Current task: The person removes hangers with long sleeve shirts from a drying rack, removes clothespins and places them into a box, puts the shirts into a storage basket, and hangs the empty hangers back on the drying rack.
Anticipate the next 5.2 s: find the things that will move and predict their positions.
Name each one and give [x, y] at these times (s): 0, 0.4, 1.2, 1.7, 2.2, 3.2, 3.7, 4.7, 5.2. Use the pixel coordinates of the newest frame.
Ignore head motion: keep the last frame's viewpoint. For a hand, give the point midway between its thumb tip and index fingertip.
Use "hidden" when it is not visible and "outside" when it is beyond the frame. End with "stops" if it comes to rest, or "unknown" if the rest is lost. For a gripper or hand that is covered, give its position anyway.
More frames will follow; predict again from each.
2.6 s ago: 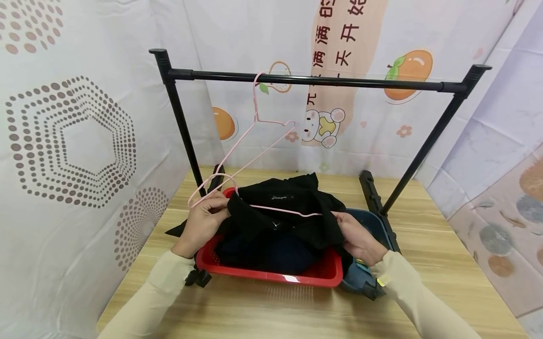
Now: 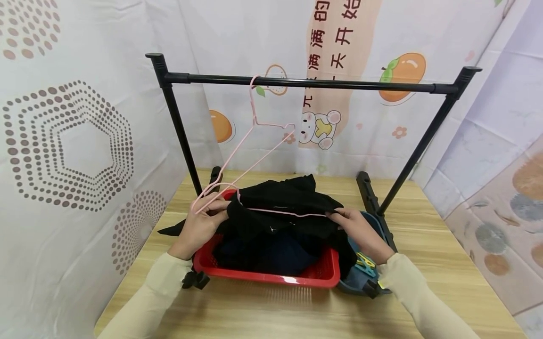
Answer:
pink clothes hanger: [251, 212] [252, 210] [251, 210] [252, 212] [252, 214] [271, 209] [282, 207] [317, 203] [334, 199]
left hand: [228, 213] [231, 209] [232, 211] [235, 214] [233, 218] [223, 226] [218, 230] [221, 240] [222, 243]
right hand: [326, 218] [323, 216] [316, 215] [311, 221] [319, 219] [342, 218] [353, 219] [385, 225] [400, 222]

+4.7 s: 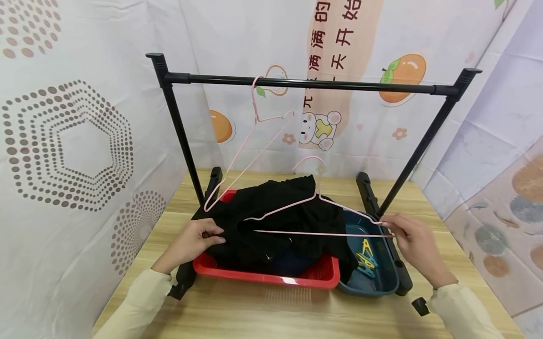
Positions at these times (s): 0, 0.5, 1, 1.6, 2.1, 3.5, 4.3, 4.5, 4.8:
pink clothes hanger: [317, 203] [333, 199] [342, 188] [352, 173] [364, 147] [377, 134] stops
left hand: [221, 240] [222, 244] [209, 239] [199, 241] [198, 245] [197, 246] [195, 235] [196, 245] [196, 245]
right hand: [385, 226] [400, 223] [406, 220] [416, 210] [431, 192] [432, 187] [361, 238] [344, 243] [338, 246]

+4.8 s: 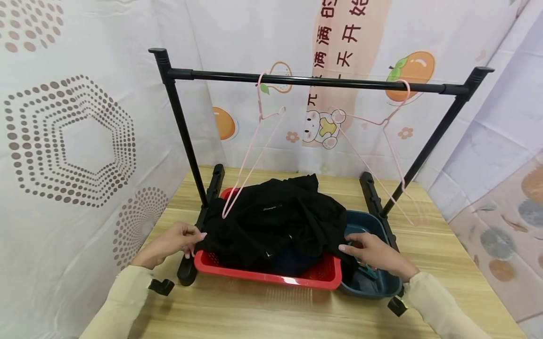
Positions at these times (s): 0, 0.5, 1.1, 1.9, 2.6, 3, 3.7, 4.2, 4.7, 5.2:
black long sleeve shirt: [277, 221] [277, 221] [276, 219] [273, 224] [274, 224] [276, 223] [273, 220] [271, 229] [274, 233] [274, 234]
left hand: [197, 243] [197, 236] [227, 232] [221, 263] [217, 204] [234, 207] [233, 200] [218, 235] [225, 260] [221, 248]
right hand: [340, 247] [350, 251] [325, 221] [319, 266] [324, 199] [320, 204] [321, 191] [310, 230] [312, 258] [311, 245]

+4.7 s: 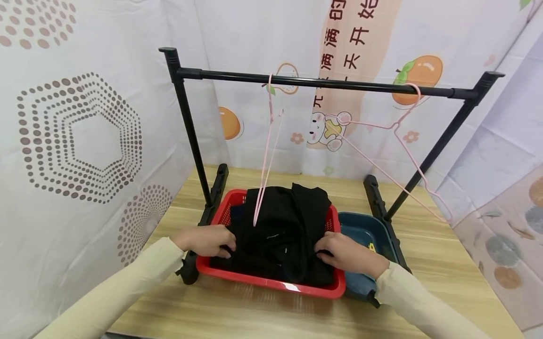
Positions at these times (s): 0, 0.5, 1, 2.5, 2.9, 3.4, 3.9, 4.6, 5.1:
left hand: [229, 260] [224, 248] [240, 203] [211, 264] [216, 265] [233, 220] [253, 199] [226, 248] [231, 260]
right hand: [316, 260] [315, 247] [319, 201] [318, 269] [323, 256] [330, 234] [312, 204] [305, 246] [310, 266]

